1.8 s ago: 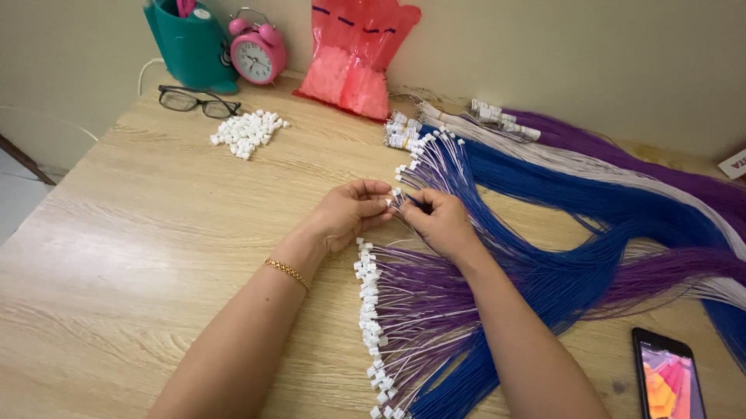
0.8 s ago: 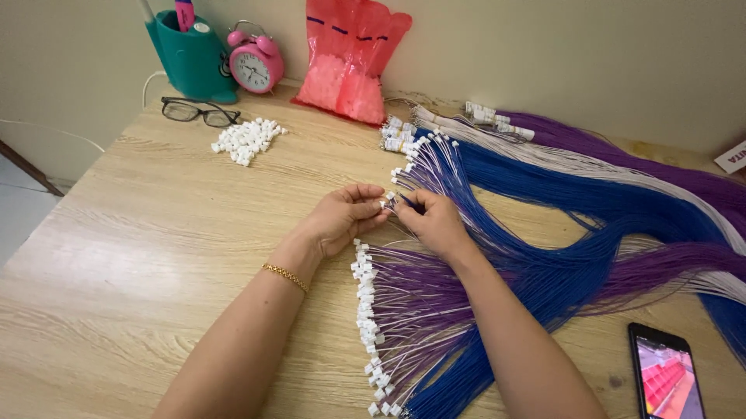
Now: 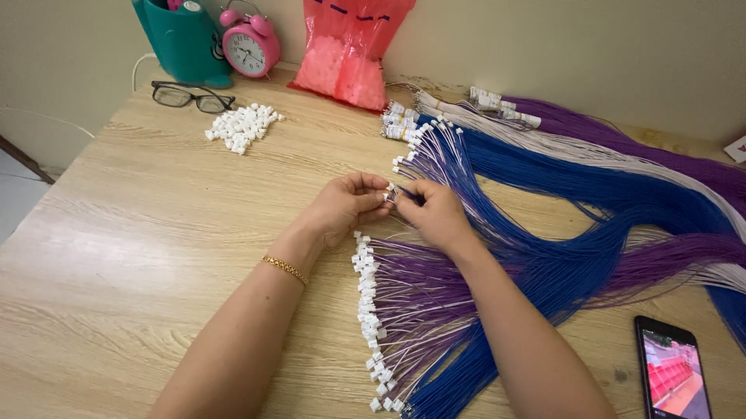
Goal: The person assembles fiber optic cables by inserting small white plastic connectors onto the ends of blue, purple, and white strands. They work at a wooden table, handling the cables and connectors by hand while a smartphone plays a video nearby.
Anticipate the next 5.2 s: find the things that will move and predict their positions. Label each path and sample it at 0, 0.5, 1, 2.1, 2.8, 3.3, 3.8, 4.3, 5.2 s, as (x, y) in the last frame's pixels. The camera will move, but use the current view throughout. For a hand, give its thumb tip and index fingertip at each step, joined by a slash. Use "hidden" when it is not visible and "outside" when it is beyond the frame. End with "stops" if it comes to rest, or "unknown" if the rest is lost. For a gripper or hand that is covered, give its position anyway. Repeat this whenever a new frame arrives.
small bunch of blue, purple and white strands with white connectors: (395, 194) (395, 194) (391, 193) (412, 184) (397, 189) (400, 186) stops
right hand: (396, 204)/(402, 205) (396, 202)/(401, 202) (390, 205)/(387, 202) (418, 192)/(416, 188) (404, 200)/(402, 194) (401, 195)/(405, 190) (398, 197)/(402, 190) (399, 191)/(403, 191) (400, 192)/(401, 200)

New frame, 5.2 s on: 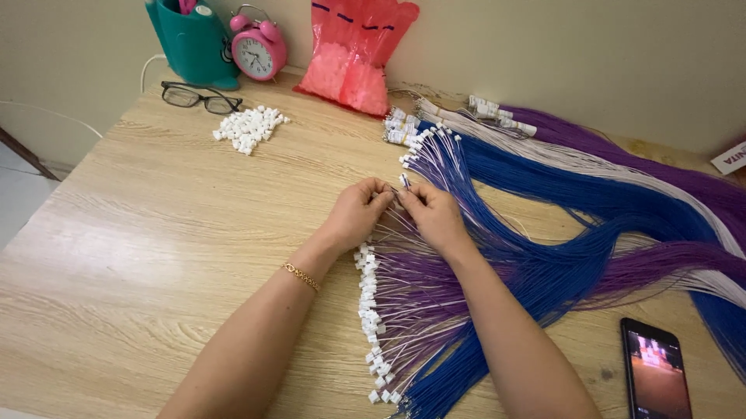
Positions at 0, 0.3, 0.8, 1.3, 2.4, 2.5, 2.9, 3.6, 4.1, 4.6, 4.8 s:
left hand: (392, 197)/(394, 198) (396, 197)/(394, 199) (395, 197)/(394, 194) (394, 195)/(395, 192) (380, 196)/(386, 187) (382, 193)/(387, 184) stops

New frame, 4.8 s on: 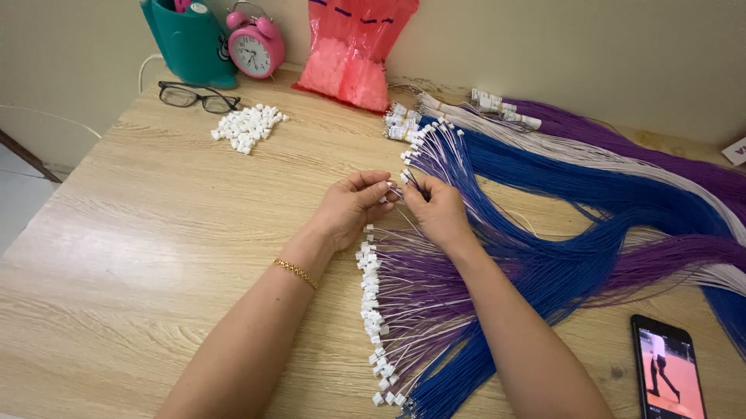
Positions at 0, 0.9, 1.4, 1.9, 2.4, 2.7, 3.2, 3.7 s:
left hand: (387, 185)/(387, 176) (391, 188)/(392, 177) (392, 187)/(392, 177) (387, 182)/(383, 176) (398, 189)/(397, 188) (396, 190)/(396, 189) (396, 206)/(395, 184) (383, 194)/(387, 178)

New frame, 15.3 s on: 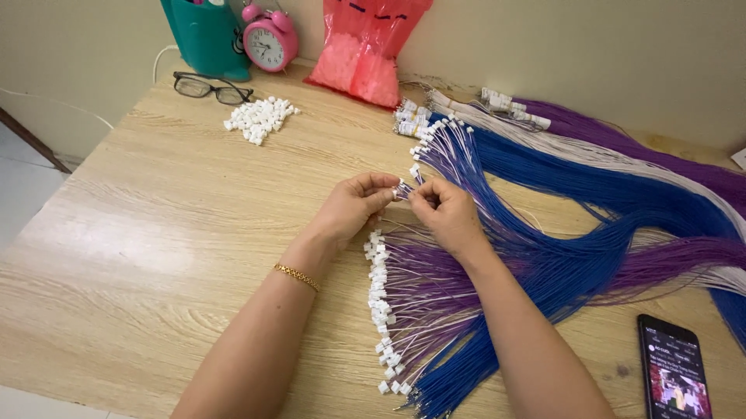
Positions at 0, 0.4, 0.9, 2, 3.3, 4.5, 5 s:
left hand: (391, 197)/(395, 183) (389, 198)/(396, 184) (393, 198)/(396, 186) (390, 190)/(392, 189) (393, 206)/(397, 199) stops
right hand: (410, 200)/(413, 202) (410, 200)/(412, 201) (408, 202)/(412, 205) (411, 211)/(412, 211) (464, 357)/(476, 352) (447, 362)/(461, 354) (461, 265)/(455, 271)

